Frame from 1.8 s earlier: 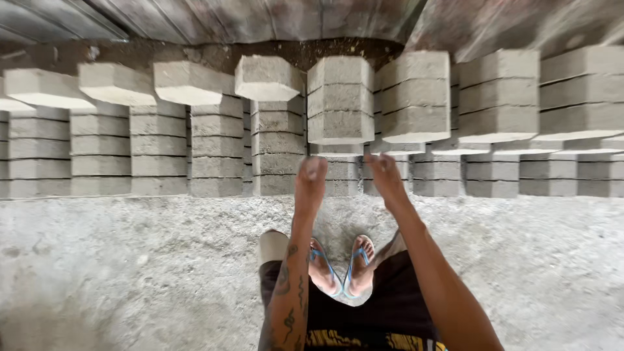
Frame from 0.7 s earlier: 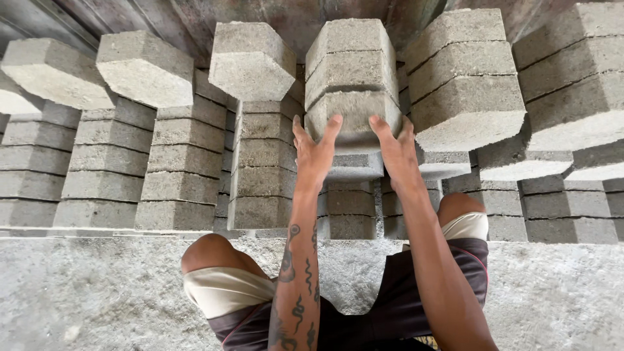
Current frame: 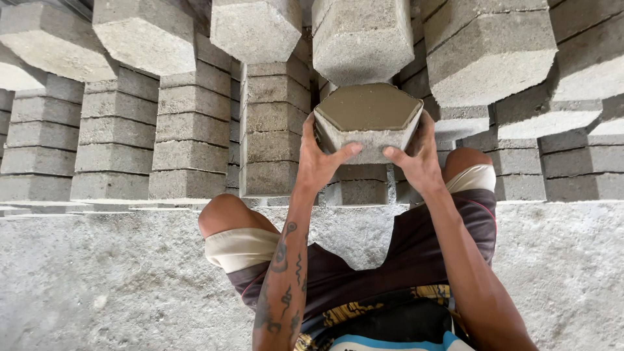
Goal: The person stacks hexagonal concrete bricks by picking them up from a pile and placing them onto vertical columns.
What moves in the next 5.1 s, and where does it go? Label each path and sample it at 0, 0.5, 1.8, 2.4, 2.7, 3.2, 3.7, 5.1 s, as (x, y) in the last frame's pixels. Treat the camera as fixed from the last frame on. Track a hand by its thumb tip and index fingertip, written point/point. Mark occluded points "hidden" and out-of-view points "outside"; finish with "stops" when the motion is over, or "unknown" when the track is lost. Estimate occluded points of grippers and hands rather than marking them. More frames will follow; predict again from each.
hexagonal concrete brick: (369, 122) (360, 150) stops
hexagonal concrete brick: (363, 47) (363, 47) (363, 47) (363, 47) (363, 47) (363, 47) (363, 47) (365, 75)
left hand: (362, 146)/(312, 115) (354, 143)/(317, 150) (352, 133)/(321, 136) (352, 137)/(324, 132) (351, 134)/(321, 131) (352, 136)/(320, 131) (353, 130)/(318, 127) (358, 74)/(312, 71)
right hand: (384, 151)/(417, 109) (372, 145)/(402, 146) (366, 141)/(395, 148) (380, 145)/(397, 145) (374, 165)/(401, 148) (372, 165)/(396, 146) (385, 151)/(405, 126) (376, 72)/(418, 67)

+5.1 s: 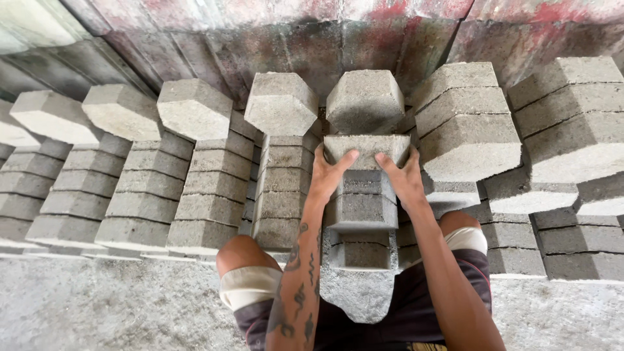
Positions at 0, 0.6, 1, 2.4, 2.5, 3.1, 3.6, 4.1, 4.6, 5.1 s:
hexagonal concrete brick: (366, 152) (368, 257) (361, 247) (361, 241) (361, 240) (359, 239) (362, 233) (365, 240) stops
left hand: (359, 152)/(322, 146) (366, 256)/(322, 249) (358, 242)/(328, 245) (348, 234)/(324, 238) (349, 234)/(324, 239) (360, 237)/(336, 222) (372, 240)/(347, 216) (373, 243)/(350, 225) (479, 217)/(455, 210) (492, 137)/(419, 145)
right hand: (374, 151)/(410, 148) (384, 256)/(411, 249) (372, 245)/(398, 248) (371, 235)/(395, 241) (370, 235)/(396, 242) (371, 236)/(397, 242) (374, 232)/(401, 246) (393, 252)/(400, 250) (514, 196)/(513, 194) (531, 141)/(539, 148)

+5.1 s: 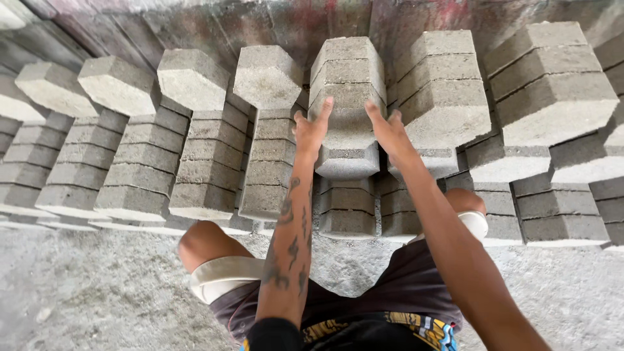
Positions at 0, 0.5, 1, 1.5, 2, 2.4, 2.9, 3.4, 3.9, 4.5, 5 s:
hexagonal concrete brick: (348, 115) (344, 116) (344, 128) (346, 172) (343, 186) (343, 179) (345, 176) (344, 175) (348, 182) (345, 177) (345, 176)
hexagonal concrete brick: (347, 73) (347, 73) (347, 73) (347, 73) (347, 73) (347, 73) (347, 73) (347, 73) (347, 73) (347, 73) (346, 90)
left hand: (334, 99)/(299, 112) (332, 101)/(302, 113) (328, 124)/(299, 126) (336, 166)/(301, 155) (336, 177)/(310, 182) (335, 167)/(310, 178) (335, 160)/(312, 175) (334, 162)/(312, 174) (336, 164)/(315, 175) (334, 163)/(311, 176) (323, 80)/(303, 94)
right hand: (365, 102)/(397, 112) (360, 98)/(389, 115) (353, 123)/(388, 130) (354, 163)/(390, 158) (348, 175)/(375, 185) (347, 165)/(374, 177) (354, 164)/(376, 177) (354, 161)/(380, 174) (395, 185)/(384, 189) (388, 176)/(392, 184) (359, 81)/(386, 93)

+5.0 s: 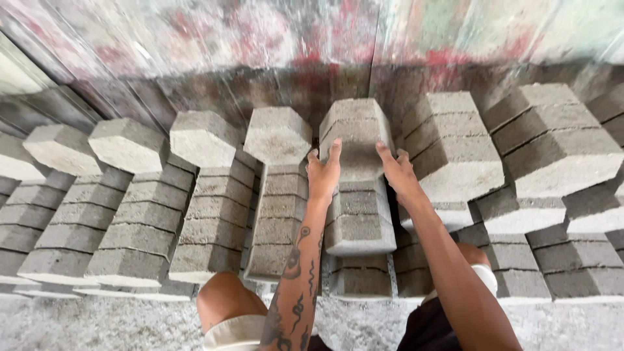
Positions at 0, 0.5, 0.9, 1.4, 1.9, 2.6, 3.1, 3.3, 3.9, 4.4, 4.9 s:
hexagonal concrete brick: (357, 148) (357, 147) (358, 154) (357, 174) (368, 220) (359, 271) (361, 260) (362, 264) stops
left hand: (341, 142)/(317, 154) (348, 130)/(320, 148) (350, 147)/(317, 157) (350, 166)/(316, 170) (364, 232)/(320, 208) (353, 261)/(323, 272) (353, 249)/(327, 264) (352, 251)/(329, 266) (354, 252)/(331, 266) (321, 277)/(324, 281) (320, 277)/(325, 278)
right hand: (376, 143)/(398, 152) (367, 131)/(395, 150) (370, 146)/(398, 155) (364, 166)/(399, 169) (391, 236)/(416, 209) (370, 260)/(394, 269) (371, 249)/(396, 263) stops

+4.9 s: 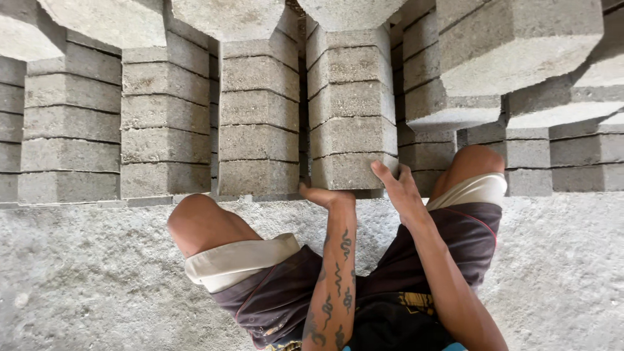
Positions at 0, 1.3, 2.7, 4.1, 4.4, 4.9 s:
hexagonal concrete brick: (355, 171) (356, 168) (382, 167) stops
hexagonal concrete brick: (520, 46) (520, 46) (520, 46) (522, 87) (522, 144) (467, 130)
left hand: (303, 183)/(310, 180) (373, 146)/(351, 126) (380, 135)/(352, 119) (549, 93)/(442, 78) (563, 142)/(444, 123) (476, 120)/(414, 130)
right hand: (369, 161)/(394, 168) (377, 164)/(396, 167) (481, 155)/(464, 154) (583, 89)/(595, 66) (586, 143)/(580, 118) (505, 121)/(510, 129)

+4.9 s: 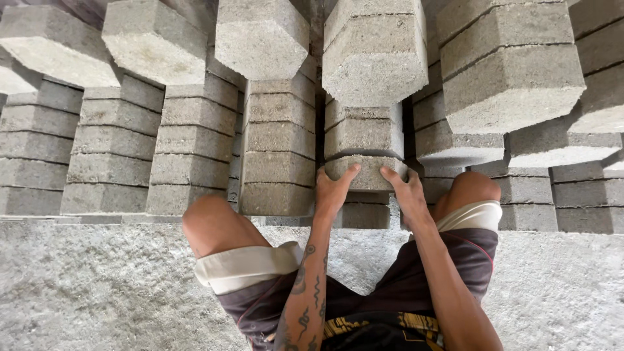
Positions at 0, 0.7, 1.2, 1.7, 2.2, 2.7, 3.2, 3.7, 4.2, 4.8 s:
hexagonal concrete brick: (374, 61) (374, 61) (374, 61) (374, 61) (374, 61) (374, 61) (372, 60) (374, 61) (375, 74) (374, 146)
left hand: (359, 165)/(325, 170) (361, 160)/(328, 160) (358, 161)/(323, 157) (356, 161)/(323, 157) (357, 164)/(324, 158) (360, 143)/(324, 141) (369, 38)/(320, 62) (371, 30)/(326, 60) (369, 58)/(321, 70) (370, 158)/(315, 134)
right hand: (380, 167)/(407, 173) (383, 164)/(407, 171) (380, 165)/(404, 172) (411, 163)/(403, 172) (412, 166)/(404, 172) (408, 152)/(415, 139) (387, 63)/(433, 71) (400, 29)/(432, 57) (398, 65)/(433, 70) (397, 149)/(434, 133)

